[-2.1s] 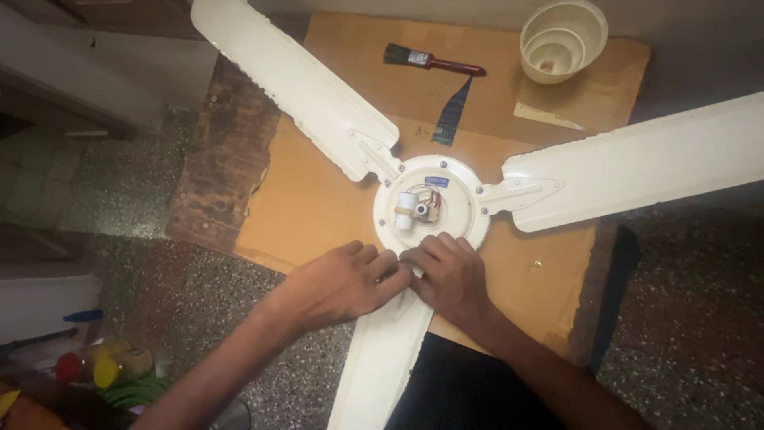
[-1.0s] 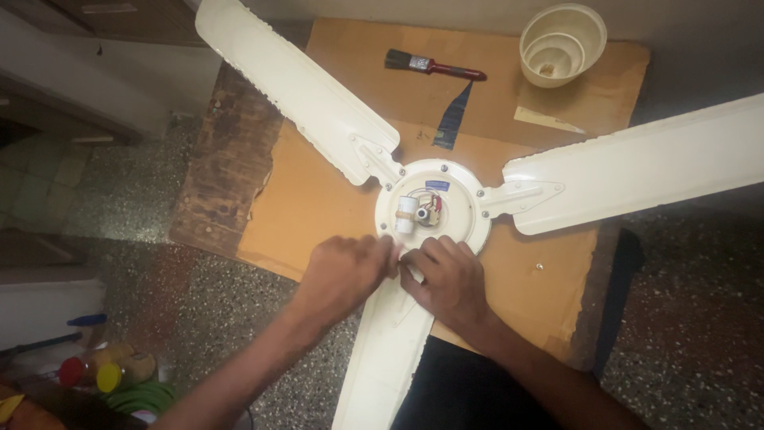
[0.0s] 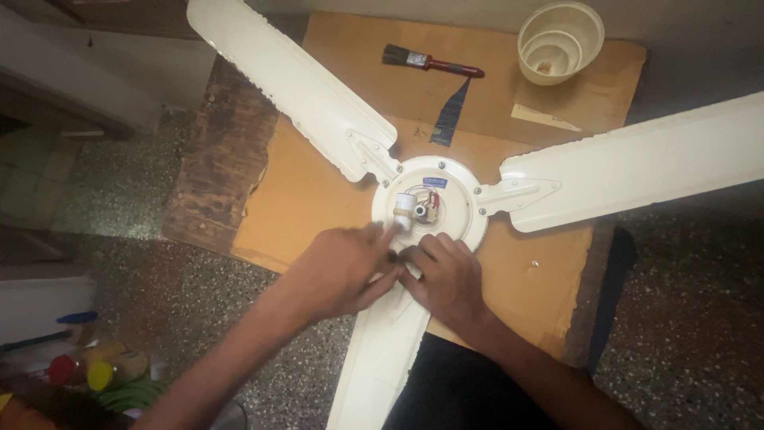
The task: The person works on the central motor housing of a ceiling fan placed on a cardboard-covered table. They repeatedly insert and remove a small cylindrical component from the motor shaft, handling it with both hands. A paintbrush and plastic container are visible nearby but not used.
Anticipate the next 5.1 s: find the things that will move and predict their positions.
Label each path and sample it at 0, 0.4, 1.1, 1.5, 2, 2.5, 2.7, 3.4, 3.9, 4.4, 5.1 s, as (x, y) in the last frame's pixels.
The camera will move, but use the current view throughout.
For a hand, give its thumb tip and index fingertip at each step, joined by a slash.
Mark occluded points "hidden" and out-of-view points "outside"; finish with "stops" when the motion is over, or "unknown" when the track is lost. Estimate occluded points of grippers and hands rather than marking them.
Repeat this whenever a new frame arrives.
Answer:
left hand: (398, 272)/(395, 231) (390, 245)/(370, 252) (406, 255)/(387, 230) (394, 237)/(374, 248) (400, 267)/(394, 258) (392, 285)/(397, 278) (402, 242)/(384, 245) (402, 263)/(407, 253) (386, 272)/(398, 257) (409, 255)/(388, 256) (391, 234)/(379, 245)

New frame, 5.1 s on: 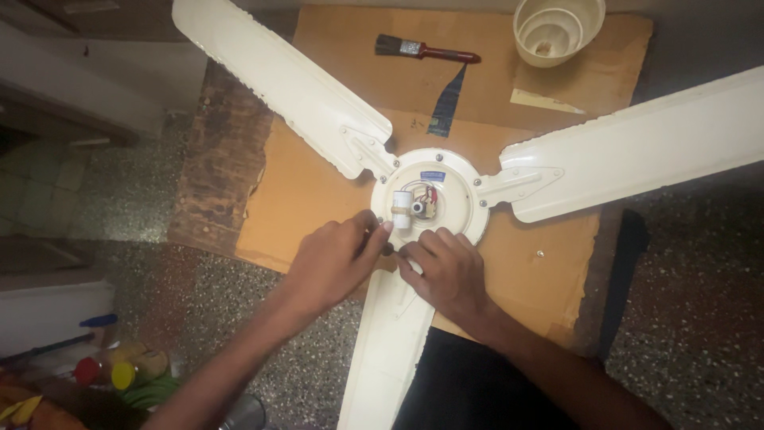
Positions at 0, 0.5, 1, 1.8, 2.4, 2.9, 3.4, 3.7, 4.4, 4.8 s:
left hand: (386, 231)/(374, 243) (390, 274)/(391, 263) (397, 245)/(385, 238) (398, 239)/(382, 251) (371, 268)/(390, 250) (373, 274)/(385, 259) (383, 272)/(397, 255) (379, 262)/(390, 249) (390, 260)/(374, 257) (399, 261)/(373, 261)
right hand: (402, 261)/(408, 256) (412, 268)/(415, 259) (404, 263)/(415, 259) (403, 261)/(404, 253) (404, 265)/(410, 253) (407, 262)/(413, 259) (406, 266)/(407, 252) (408, 264)/(414, 254) (419, 270)/(418, 258) (427, 259)/(426, 247)

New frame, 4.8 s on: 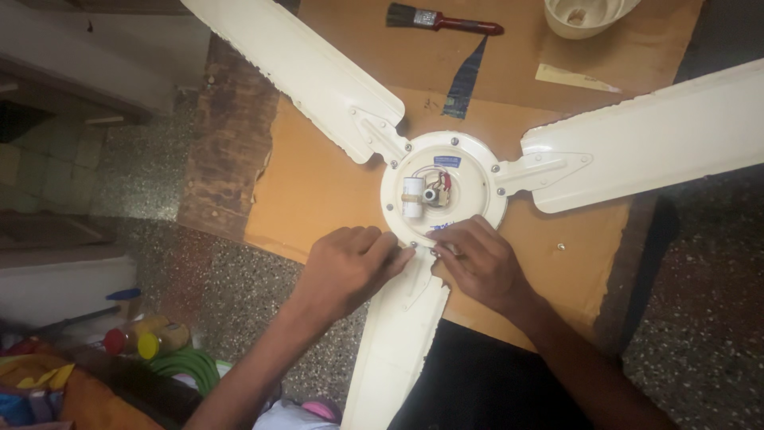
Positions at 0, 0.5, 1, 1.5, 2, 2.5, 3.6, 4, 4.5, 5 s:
left hand: (407, 254)/(380, 254) (383, 269)/(397, 248) (419, 245)/(400, 244) (394, 263)/(394, 261) (424, 262)/(415, 225) (403, 229)/(381, 234) (418, 261)/(398, 227) (410, 258)/(384, 252) (399, 260)/(400, 251) (388, 261)/(390, 252)
right hand: (437, 250)/(435, 238) (435, 258)/(433, 247) (414, 254)/(426, 244) (418, 252)/(419, 246) (419, 257)/(426, 241) (412, 254)/(416, 245) stops

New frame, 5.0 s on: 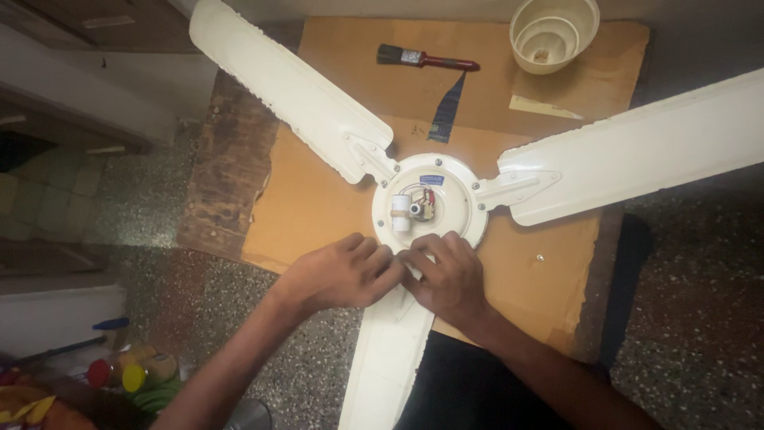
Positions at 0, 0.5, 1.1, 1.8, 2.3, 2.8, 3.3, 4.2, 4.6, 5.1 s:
left hand: (379, 272)/(380, 263) (408, 256)/(374, 247) (412, 260)/(377, 238) (398, 241)/(369, 255) (390, 249)/(379, 244) (380, 259)/(381, 243) (404, 263)/(393, 222) (402, 259)/(379, 246) (376, 275)/(384, 263) (393, 249)/(374, 244)

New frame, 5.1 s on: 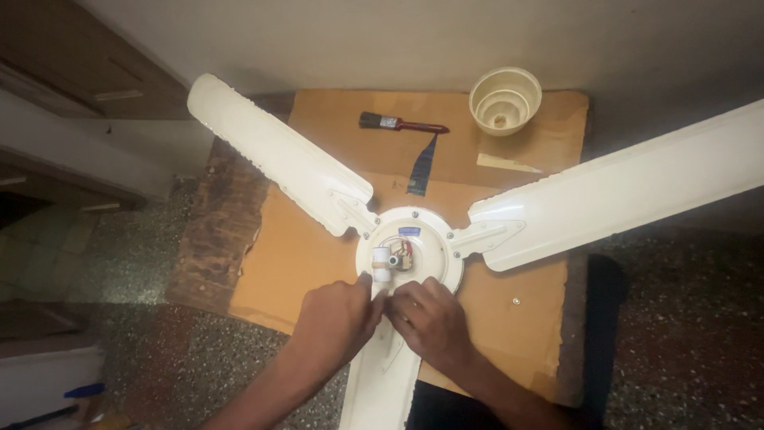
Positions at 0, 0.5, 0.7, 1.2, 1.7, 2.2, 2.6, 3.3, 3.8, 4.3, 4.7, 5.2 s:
left hand: (383, 298)/(365, 294) (374, 331)/(376, 319) (381, 303)/(388, 287) (375, 330)/(380, 315) (364, 314)/(363, 304) (371, 317)/(376, 298) (378, 291)/(356, 299) (388, 296)/(368, 297) (379, 310)/(395, 288) (370, 319)/(394, 300) (386, 308)/(358, 311) (385, 323)/(400, 309)
right hand: (388, 313)/(392, 304) (397, 313)/(396, 304) (388, 317)/(389, 304) (388, 314)/(394, 304) (389, 317)/(386, 300) (386, 315)/(393, 305) (385, 314)/(388, 304) (393, 312)/(398, 304) (397, 316)/(402, 305) (401, 313)/(405, 304) (416, 304)/(406, 295) (416, 312)/(412, 294)

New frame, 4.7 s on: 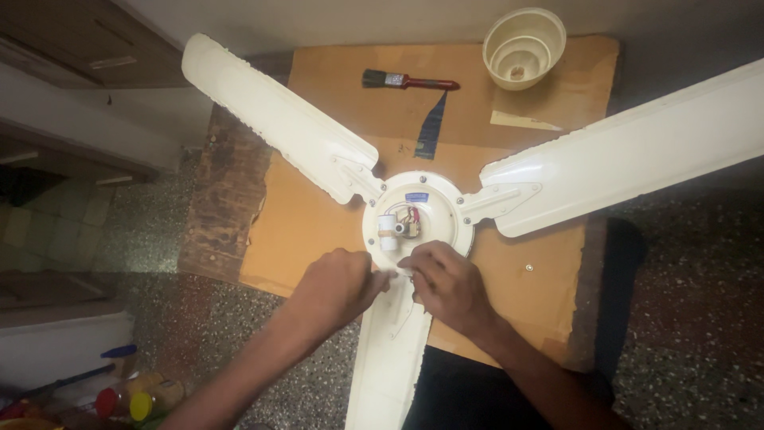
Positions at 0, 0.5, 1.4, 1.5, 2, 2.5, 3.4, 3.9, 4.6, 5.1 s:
left hand: (386, 279)/(358, 283) (384, 295)/(399, 280) (386, 279)/(386, 267) (391, 264)/(374, 264) (373, 287)/(388, 263) (386, 290)/(384, 255) (380, 284)/(378, 266) (379, 269)/(370, 267) (381, 272)/(363, 268) (376, 290)/(389, 275)
right hand: (417, 274)/(407, 265) (418, 282)/(412, 264) (415, 278)/(412, 271) (416, 282)/(406, 274) (416, 282)/(411, 268) (442, 287)/(443, 270) (404, 178)/(418, 180) (416, 170)/(426, 179) stops

